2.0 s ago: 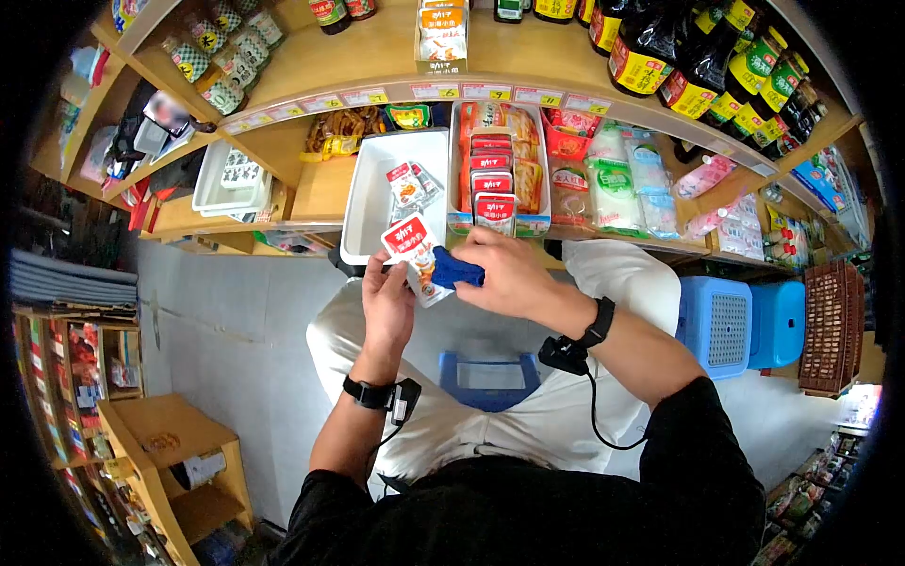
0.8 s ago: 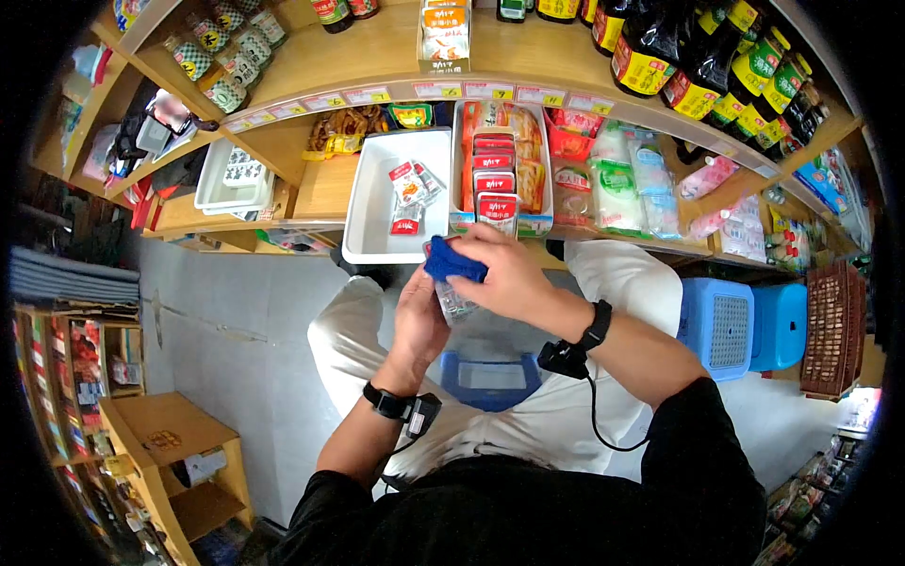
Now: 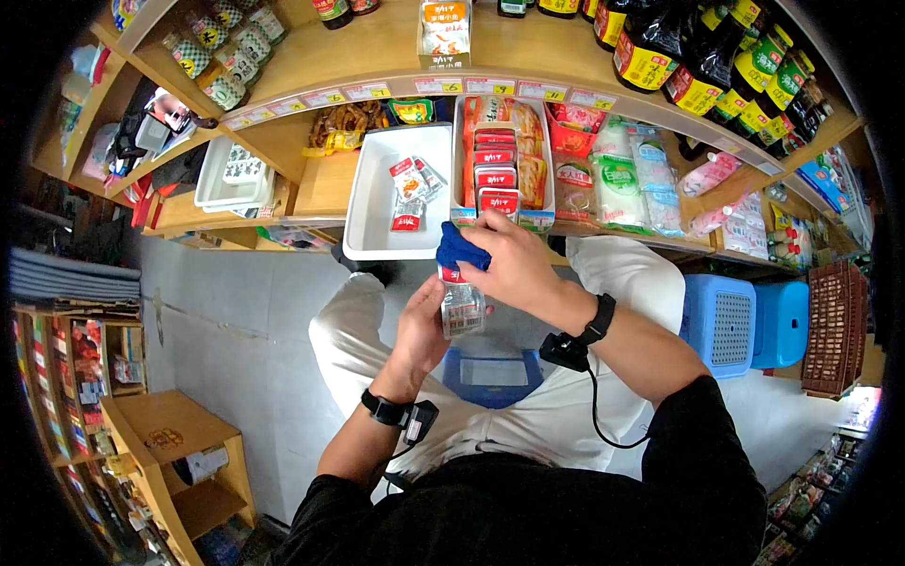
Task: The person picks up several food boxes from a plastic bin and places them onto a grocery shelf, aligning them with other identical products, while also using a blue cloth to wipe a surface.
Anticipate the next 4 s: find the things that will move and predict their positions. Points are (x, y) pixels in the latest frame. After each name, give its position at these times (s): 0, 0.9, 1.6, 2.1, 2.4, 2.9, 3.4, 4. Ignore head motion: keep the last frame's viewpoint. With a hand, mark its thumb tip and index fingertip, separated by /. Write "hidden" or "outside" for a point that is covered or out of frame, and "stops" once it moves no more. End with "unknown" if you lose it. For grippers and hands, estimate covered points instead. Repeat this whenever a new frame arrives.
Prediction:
blue cloth: (461, 249) (445, 288) (457, 294) (456, 301) (457, 301) (460, 306) (460, 306) (454, 291)
red and white snack packet: (461, 299) (429, 261) (415, 283) (400, 202) (411, 186) stops
red and white snack packet: (498, 208) (498, 208) (498, 208) (498, 208) (498, 208) (498, 208) (502, 216) (411, 244)
left hand: (440, 274)/(466, 264) (389, 256)/(424, 239) (417, 270)/(406, 262) (387, 202)/(392, 185) (399, 198)/(401, 183) (479, 209)/(477, 188) (482, 199)/(478, 194) (379, 236)/(373, 226)
right hand: (464, 264)/(463, 237) (457, 301)/(443, 273) (469, 303)/(464, 283) (472, 309)/(473, 293) (474, 310)/(473, 295) (478, 314)/(476, 299) (481, 319)/(478, 304) (463, 303)/(466, 277)

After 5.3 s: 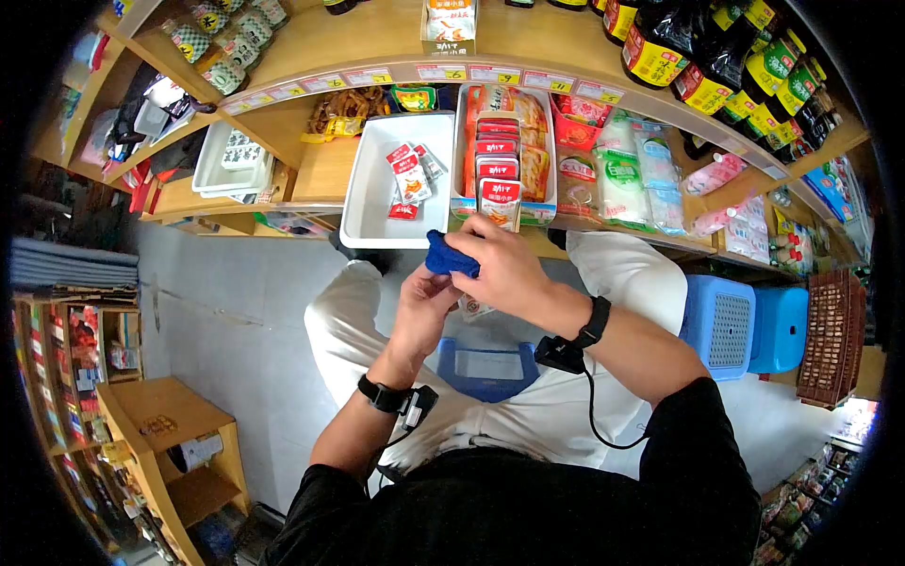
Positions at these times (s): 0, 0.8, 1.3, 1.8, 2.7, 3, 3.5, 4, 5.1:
blue cloth: (450, 258) (451, 255) (442, 285) (457, 246) (462, 240) (462, 239) (461, 240) (454, 253) (453, 262)
red and white snack packet: (468, 294) (463, 291) (427, 248) (453, 280) (418, 259) (428, 271) (448, 272) (460, 295) (433, 259)
left hand: (464, 281)/(463, 258) (443, 291)/(452, 245) (412, 257)/(415, 231) (438, 275)/(442, 245) (408, 258)/(412, 240) (413, 245)/(436, 241) (417, 251)/(443, 235) (445, 273)/(459, 256) (418, 254)/(431, 230)
right hand: (456, 270)/(449, 240) (457, 272)/(448, 241) (460, 295)/(445, 270) (467, 259)/(465, 231) (466, 252)/(467, 226) (466, 255)/(467, 224) (465, 253)/(467, 223) (460, 267)/(457, 239) (462, 279)/(457, 253)

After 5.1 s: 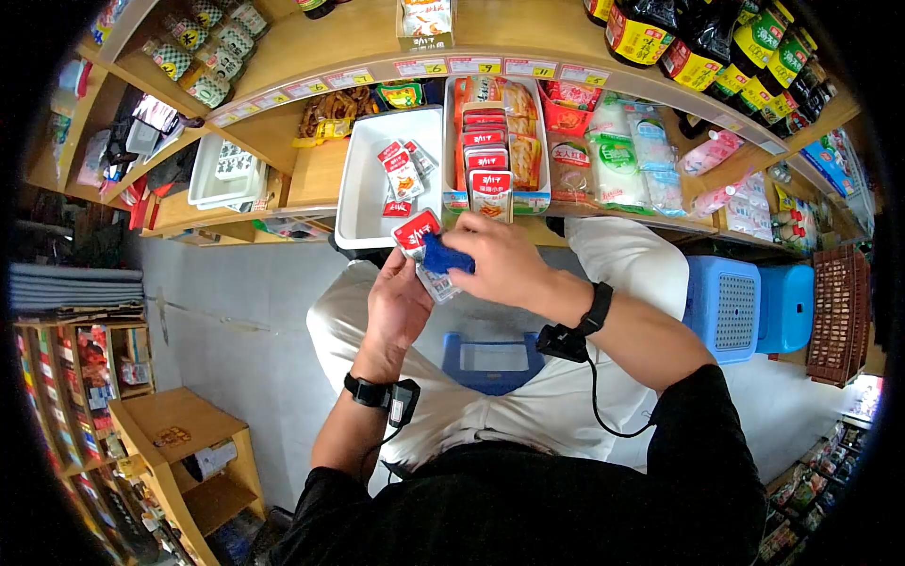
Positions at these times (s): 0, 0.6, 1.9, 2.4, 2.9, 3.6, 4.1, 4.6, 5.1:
blue cloth: (445, 258) (442, 266) (452, 272) (453, 272) (455, 278) (483, 267) (497, 263) (492, 274) (483, 308)
red and white snack packet: (427, 255) (416, 241) (384, 202) (418, 158) stops
red and white snack packet: (491, 195) (491, 195) (491, 195) (491, 195) (491, 195) (489, 197) (491, 195) (452, 263) (454, 319)
left hand: (410, 251)/(422, 226) (403, 246)/(414, 218) (379, 204)/(375, 190) (404, 182)/(400, 164) (473, 191)/(476, 170) (472, 188)/(467, 181) (472, 171)/(468, 166) (431, 243)/(429, 231) (439, 313)/(448, 295)
right hand: (455, 274)/(448, 248) (450, 277)/(451, 256) (468, 279)/(471, 266) (470, 281)/(472, 267) (474, 285)/(477, 272) (481, 271)/(480, 252) (491, 265)/(497, 252) (484, 269)/(493, 246) (475, 326)/(492, 282)

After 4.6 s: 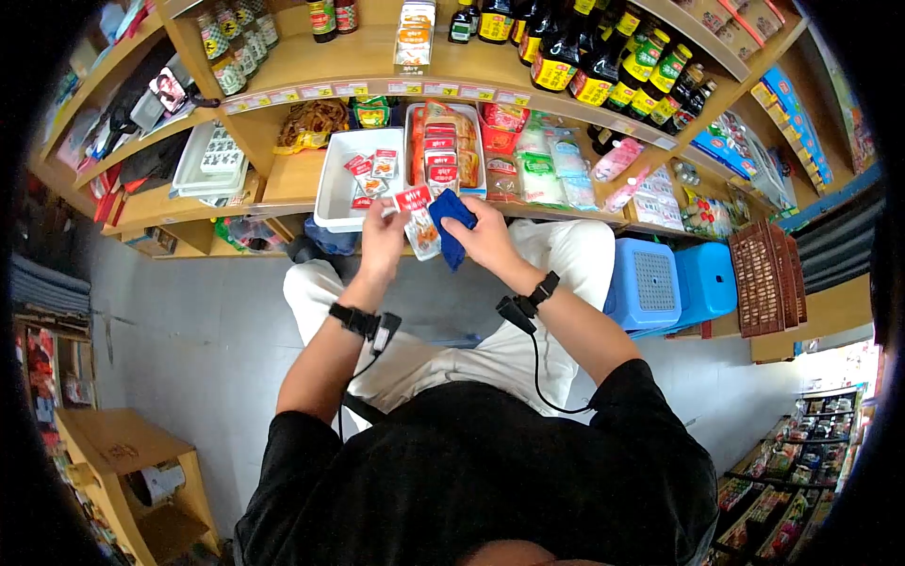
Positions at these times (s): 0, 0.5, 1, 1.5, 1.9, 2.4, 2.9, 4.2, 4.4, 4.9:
blue cloth: (451, 221) (445, 248) (469, 230) (434, 206) (438, 199) (440, 193) (431, 196) (431, 221) (438, 206) (424, 215)
red and white snack packet: (419, 222) (423, 257) (414, 248) (430, 233) (443, 240) (434, 225) (436, 238) (412, 209) (428, 235) (416, 206)
left hand: (403, 207)/(401, 199) (412, 250)/(419, 238) (403, 238)/(409, 228) (423, 220)/(428, 207) (430, 230)/(435, 210) (425, 217)/(430, 197) (426, 226)/(434, 209) (398, 204)/(407, 192) (412, 208)/(423, 205) (399, 198)/(411, 192)
right hand: (446, 215)/(451, 203) (439, 261)/(450, 229) (464, 229)/(457, 204) (437, 218)/(441, 186) (439, 207)/(442, 185) (442, 202)/(443, 183) (432, 202)/(435, 188) (434, 230)/(429, 208) (437, 216)/(436, 195) (431, 226)/(426, 205)

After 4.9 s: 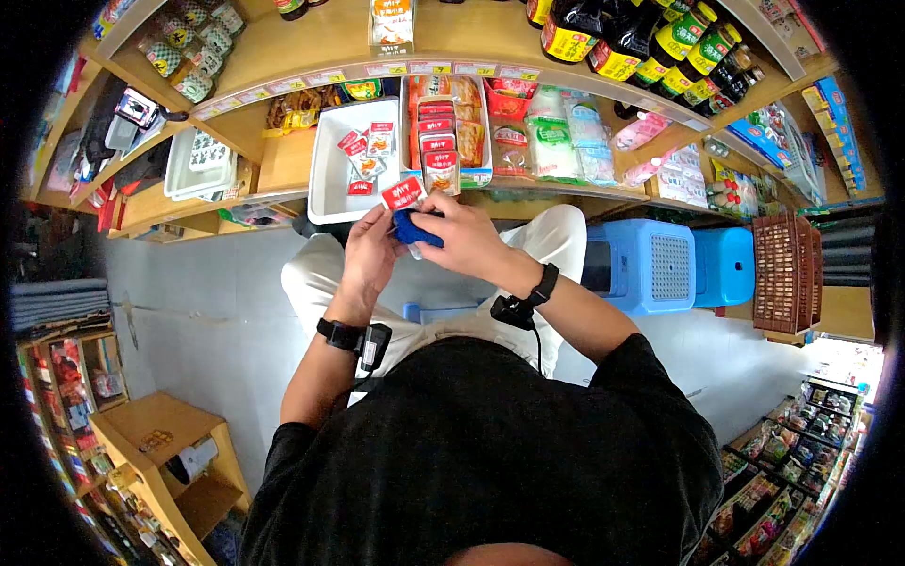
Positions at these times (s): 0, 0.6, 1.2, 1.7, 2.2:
blue cloth: (414, 229) (434, 210) (451, 221) (435, 217) (438, 208)
red and white snack packet: (409, 209) (417, 230) (415, 233) (420, 247) (414, 236)
left hand: (388, 206)/(401, 197) (400, 221)/(410, 211) (402, 223)/(394, 206) (412, 219)/(417, 208) (409, 226)/(417, 208)
right hand: (422, 241)/(416, 218) (435, 221)/(437, 197) (442, 211)/(439, 201) (433, 224)/(433, 201) (438, 218)/(441, 197)

